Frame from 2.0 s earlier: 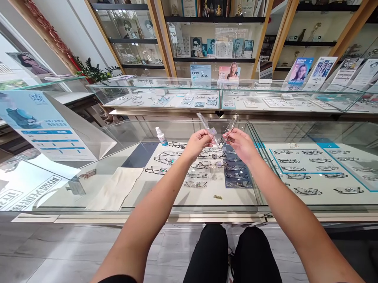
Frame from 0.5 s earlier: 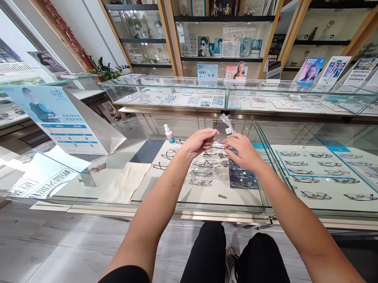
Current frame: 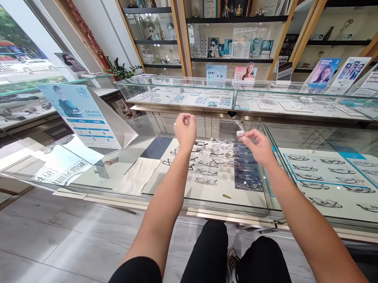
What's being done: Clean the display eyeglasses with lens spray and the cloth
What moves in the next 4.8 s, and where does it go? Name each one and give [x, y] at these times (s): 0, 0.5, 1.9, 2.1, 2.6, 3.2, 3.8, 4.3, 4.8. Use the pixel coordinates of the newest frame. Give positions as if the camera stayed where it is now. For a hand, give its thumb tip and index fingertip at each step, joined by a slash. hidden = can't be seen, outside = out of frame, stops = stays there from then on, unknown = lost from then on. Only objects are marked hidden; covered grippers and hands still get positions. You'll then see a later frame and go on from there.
thin-framed eyeglasses with tag: [239, 138] [255, 129] [235, 138] [244, 134] [249, 134] stops
small white lens spray bottle: [179, 131] [178, 131] [224, 134] [226, 139] [195, 135] [173, 131] stops
cream cleaning cloth: [138, 175] [138, 175] [138, 175] [138, 175] [138, 175] [138, 175] [138, 175] [138, 179] [131, 165]
left hand: [195, 117]/[193, 119] [185, 135]/[180, 131] [229, 128]/[226, 139] [235, 136]/[228, 145] unknown
right hand: [242, 138]/[245, 140] [254, 131]/[259, 133] [237, 142]/[238, 144] [245, 134]/[244, 137] [251, 134]/[251, 134] [253, 135]/[252, 135] stops

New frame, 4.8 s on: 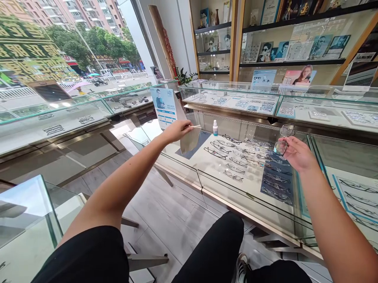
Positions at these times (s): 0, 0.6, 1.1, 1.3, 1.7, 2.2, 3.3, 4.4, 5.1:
thin-framed eyeglasses with tag: [284, 139] [285, 136] [276, 140] [272, 140] [268, 141] [273, 141] [276, 142] [275, 142] [273, 144]
cream cleaning cloth: [190, 140] [242, 137] [269, 131] [265, 130] [265, 129] [268, 126] [276, 129] [275, 129] [273, 132]
left hand: [193, 128]/[192, 131] [247, 121]/[241, 124] [267, 120]/[263, 125] [264, 121]/[260, 125] [267, 123]/[260, 127] [266, 134]/[269, 123] [280, 139]/[277, 134] [276, 141]/[277, 135] [274, 129]/[272, 138]
right hand: [286, 139]/[286, 140] [287, 137]/[286, 139] [277, 139]/[276, 142] [272, 141]/[272, 144] [268, 142]/[269, 146] [274, 140]/[273, 143] [274, 141]/[271, 140] [275, 140]/[272, 143] [273, 141]/[272, 145]

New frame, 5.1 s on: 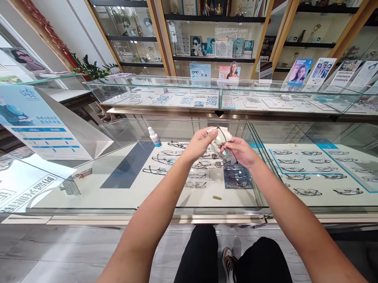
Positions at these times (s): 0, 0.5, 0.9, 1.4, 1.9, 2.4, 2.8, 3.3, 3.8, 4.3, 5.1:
thin-framed eyeglasses with tag: [225, 146] [224, 145] [225, 145] [234, 130] [231, 132] [224, 127] [225, 128] [223, 125] stops
cream cleaning cloth: [221, 138] [219, 137] [219, 138] [229, 148] [230, 149] [225, 141] [227, 140] [221, 141] [224, 141] [224, 140] [221, 145]
left hand: [221, 130]/[223, 139] [229, 138]/[223, 137] [221, 129]/[223, 138] [231, 137]/[232, 146] [233, 141]/[233, 148] [232, 146]/[230, 137] [236, 148]/[230, 139] [228, 134]/[226, 133] [224, 130]/[223, 142] [233, 145]/[229, 137] [224, 131]/[224, 141]
right hand: [224, 144]/[224, 147] [224, 144]/[222, 147] [225, 142]/[223, 146] [238, 130]/[237, 134] [234, 133]/[233, 137] [226, 123]/[226, 127] [228, 125]/[227, 129] [224, 126]/[222, 131] stops

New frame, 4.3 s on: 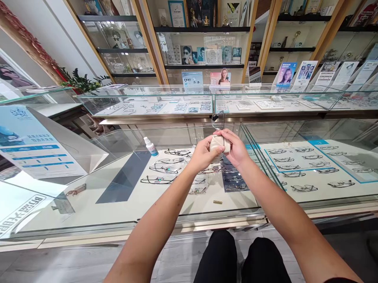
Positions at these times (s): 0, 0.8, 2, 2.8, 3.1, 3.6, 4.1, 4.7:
thin-framed eyeglasses with tag: [219, 130] [217, 131] [220, 130] [219, 129] [229, 122] [232, 121] [220, 134] [221, 134]
cream cleaning cloth: [220, 145] [217, 150] [220, 148] [215, 147] [201, 140] [202, 144] [182, 149] [181, 148]
left hand: [228, 149]/[225, 141] [219, 137]/[220, 146] [223, 142]/[223, 146] [216, 134]/[217, 143] [198, 126]/[201, 124] [215, 137]/[212, 144] [218, 140]/[212, 124] [220, 143]/[212, 127]
right hand: [221, 131]/[220, 135] [219, 133]/[219, 136] [222, 132]/[222, 135] [219, 133]/[220, 135] [231, 124]/[232, 127] [233, 123]/[235, 126] [224, 135]/[225, 141] [225, 137]/[226, 142]

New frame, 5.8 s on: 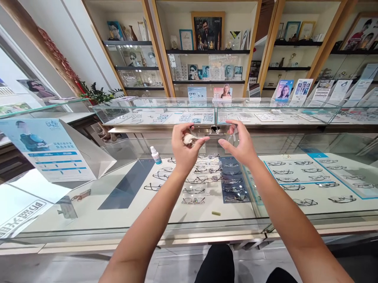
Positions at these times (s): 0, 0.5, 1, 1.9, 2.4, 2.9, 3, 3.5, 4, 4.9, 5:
thin-framed eyeglasses with tag: [213, 131] [210, 106] [212, 107] [214, 105] stops
cream cleaning cloth: [188, 139] [179, 115] [182, 118] stops
left hand: [210, 136]/[193, 124] [205, 113]/[187, 97] [207, 115]/[191, 98] [205, 113]/[187, 99] [206, 111]/[189, 100] [207, 112]/[189, 100] [207, 112]/[189, 100] [208, 112]/[189, 99] [204, 110]/[189, 98] stops
right hand: [220, 139]/[225, 123] [224, 116]/[230, 99] [228, 117]/[232, 99] [230, 118]/[241, 99] [230, 115]/[240, 102] [231, 116]/[239, 100] [231, 116]/[239, 101] [233, 116]/[239, 101] stops

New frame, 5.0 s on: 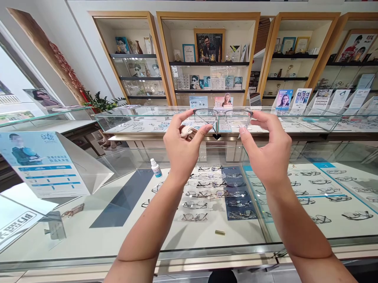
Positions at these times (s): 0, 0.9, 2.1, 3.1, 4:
left hand: [212, 124]/[195, 112] [217, 128]/[195, 115] [209, 124]/[190, 107] [212, 125]/[185, 108] [212, 129]/[185, 106]
right hand: [245, 130]/[248, 115] [242, 131]/[248, 114] [236, 136]/[244, 109] [233, 136]/[247, 103] [237, 134]/[248, 107]

